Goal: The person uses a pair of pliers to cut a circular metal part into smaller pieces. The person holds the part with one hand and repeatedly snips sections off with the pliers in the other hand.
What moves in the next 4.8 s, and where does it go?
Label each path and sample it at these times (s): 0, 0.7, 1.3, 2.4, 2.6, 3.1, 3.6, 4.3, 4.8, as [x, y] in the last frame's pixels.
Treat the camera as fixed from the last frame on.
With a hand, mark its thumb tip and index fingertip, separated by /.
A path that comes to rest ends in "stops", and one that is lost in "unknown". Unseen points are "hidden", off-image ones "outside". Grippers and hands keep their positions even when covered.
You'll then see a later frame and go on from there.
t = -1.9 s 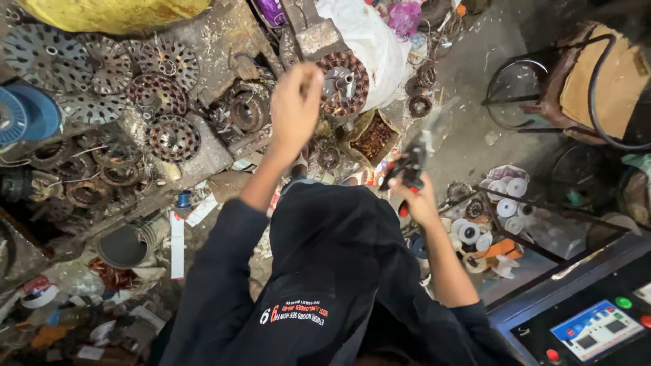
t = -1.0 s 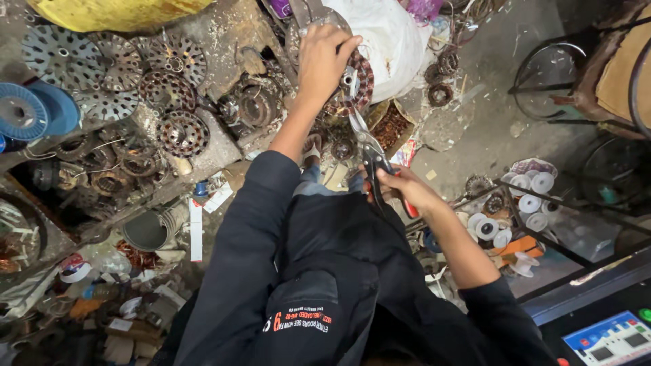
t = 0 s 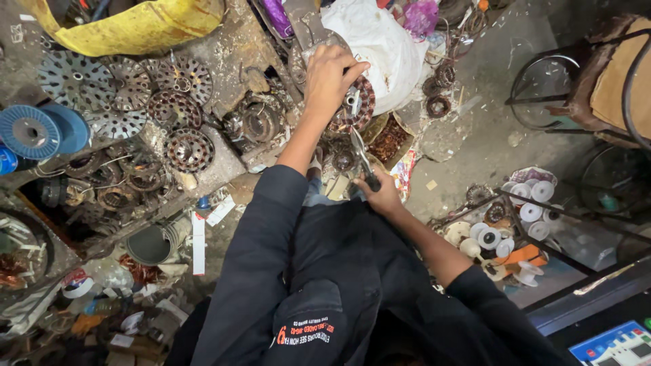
pliers with red and black handles: [367, 168] [374, 175] [374, 171] [362, 157] [355, 158] [357, 160] [355, 162] [354, 169] [353, 168]
round metal stator with copper windings: [348, 103] [344, 107] [337, 106] [328, 97] [325, 99] [324, 101] [328, 105] [326, 117] [324, 111]
left hand: [367, 67]/[356, 67] [363, 68]/[350, 68] [355, 66]/[343, 66] [343, 59]/[333, 61] [341, 62]/[331, 65] [340, 64]/[331, 65] [347, 69]/[336, 71] [343, 79]/[334, 77] [344, 74]/[332, 69]
right hand: [353, 178]/[362, 177] [368, 195]/[364, 182] [374, 191]/[366, 190] [357, 180]/[364, 181] [349, 181]/[355, 182] [353, 183]/[359, 186] [347, 182]/[357, 185] [348, 193]/[349, 191] [347, 192]/[348, 188]

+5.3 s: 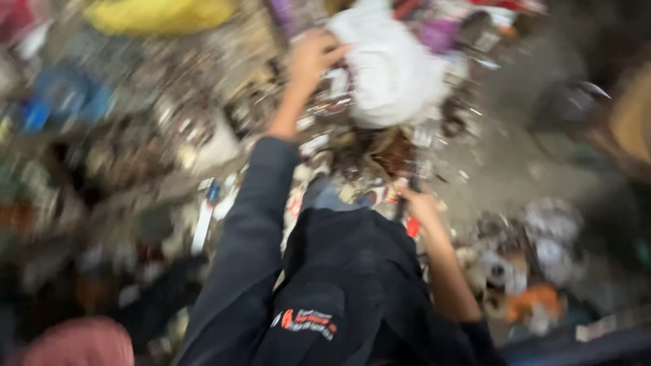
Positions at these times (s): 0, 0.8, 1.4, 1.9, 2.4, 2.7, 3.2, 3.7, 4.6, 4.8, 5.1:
pliers with red and black handles: [409, 188] [385, 178] [340, 168] [329, 159] [328, 156] [325, 155] [329, 149] [330, 145] [331, 153] [339, 158] [361, 140]
left hand: [350, 49]/[338, 53] [347, 47]/[336, 50] [345, 47]/[335, 51] [342, 47]/[332, 52] [336, 46]/[326, 51] [336, 45]/[324, 49] [333, 44]/[322, 49] [335, 43]/[325, 46] [337, 42]/[326, 45] stops
right hand: [398, 186]/[398, 178] [372, 189]/[370, 176] [328, 182]/[324, 176] [319, 171]/[315, 164] [315, 168]/[317, 168] [311, 165]/[314, 166] [316, 158]/[323, 160] [316, 162]/[319, 157] [319, 169]/[317, 159] [328, 176]/[325, 165] [350, 161]/[365, 149]

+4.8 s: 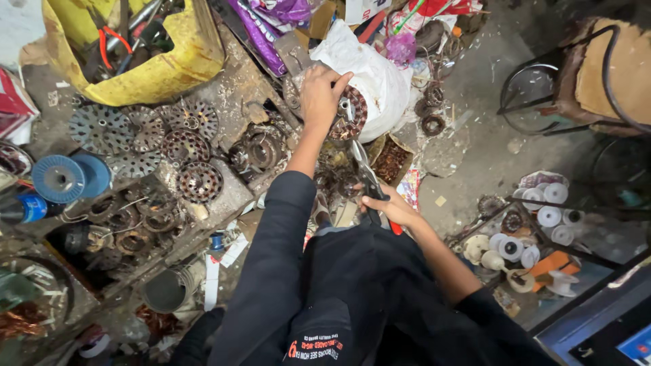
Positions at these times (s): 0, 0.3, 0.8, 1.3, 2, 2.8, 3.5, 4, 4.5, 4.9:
pliers with red and black handles: [368, 180] [387, 159] [399, 114] [393, 113] [386, 129] [379, 176] [376, 170] [366, 174] [369, 174] [364, 170]
right hand: [363, 200]/[355, 190] [382, 180]/[390, 166] [410, 139]/[428, 122] [410, 132]/[410, 117] [391, 145]/[402, 131] [377, 187]/[367, 190] [369, 183]/[373, 192] [358, 188]/[367, 196] [362, 191]/[368, 200] [356, 186]/[365, 193]

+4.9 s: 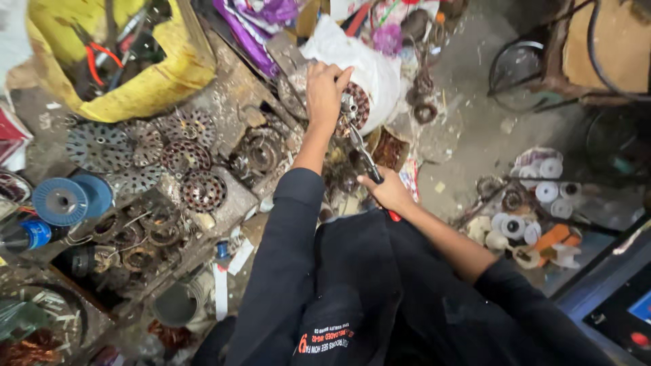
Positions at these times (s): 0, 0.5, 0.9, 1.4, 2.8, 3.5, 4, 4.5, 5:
pliers with red and black handles: [366, 161] [370, 162] [375, 164] [363, 154] [410, 177] [372, 170] [369, 169] [364, 172] [359, 166]
right hand: [360, 177]/[369, 183] [361, 177]/[370, 183] [367, 181]/[368, 180] [360, 168]/[369, 176] [407, 186]/[400, 179] [372, 181]/[368, 185] [363, 183]/[362, 184] [358, 187]/[356, 186] [350, 177]/[358, 174]

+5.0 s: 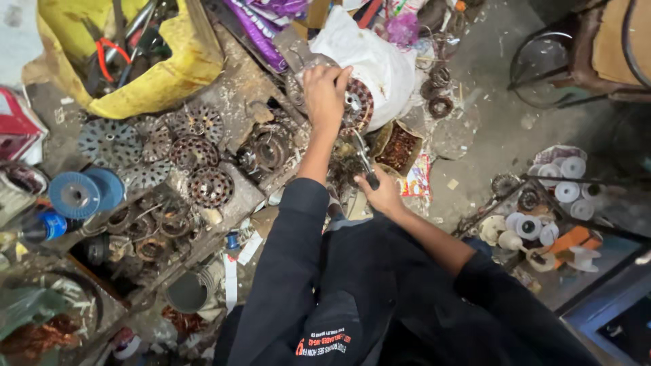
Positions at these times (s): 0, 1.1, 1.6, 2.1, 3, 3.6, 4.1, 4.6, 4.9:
pliers with red and black handles: [366, 167] [366, 160] [393, 194] [411, 176] [393, 160] [389, 160] [397, 163] [385, 159] [426, 168]
right hand: [357, 178]/[365, 175] [356, 175]/[357, 171] [386, 195]/[395, 183] [404, 194]/[401, 188] [387, 175]/[392, 177] [385, 179]/[394, 182] [391, 182]/[393, 180] [379, 181]/[385, 171] [410, 179]/[409, 170]

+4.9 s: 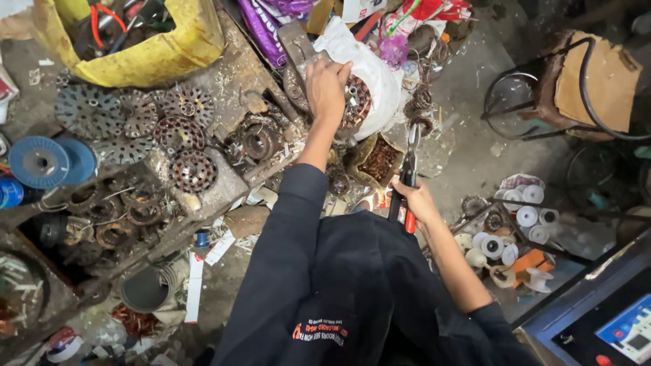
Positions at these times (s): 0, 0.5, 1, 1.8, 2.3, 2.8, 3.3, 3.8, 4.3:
pliers with red and black handles: [408, 173] [373, 174] [365, 164] [377, 171] [392, 163] [393, 116] [404, 117] [410, 124] [396, 149]
right hand: [392, 182]/[391, 175] [369, 190]/[359, 183] [361, 181]/[356, 180] [367, 188]/[365, 179] [383, 175]/[391, 180] [415, 132]/[434, 119] [422, 131]/[420, 115] [407, 141]/[416, 141] [392, 161]/[399, 170]

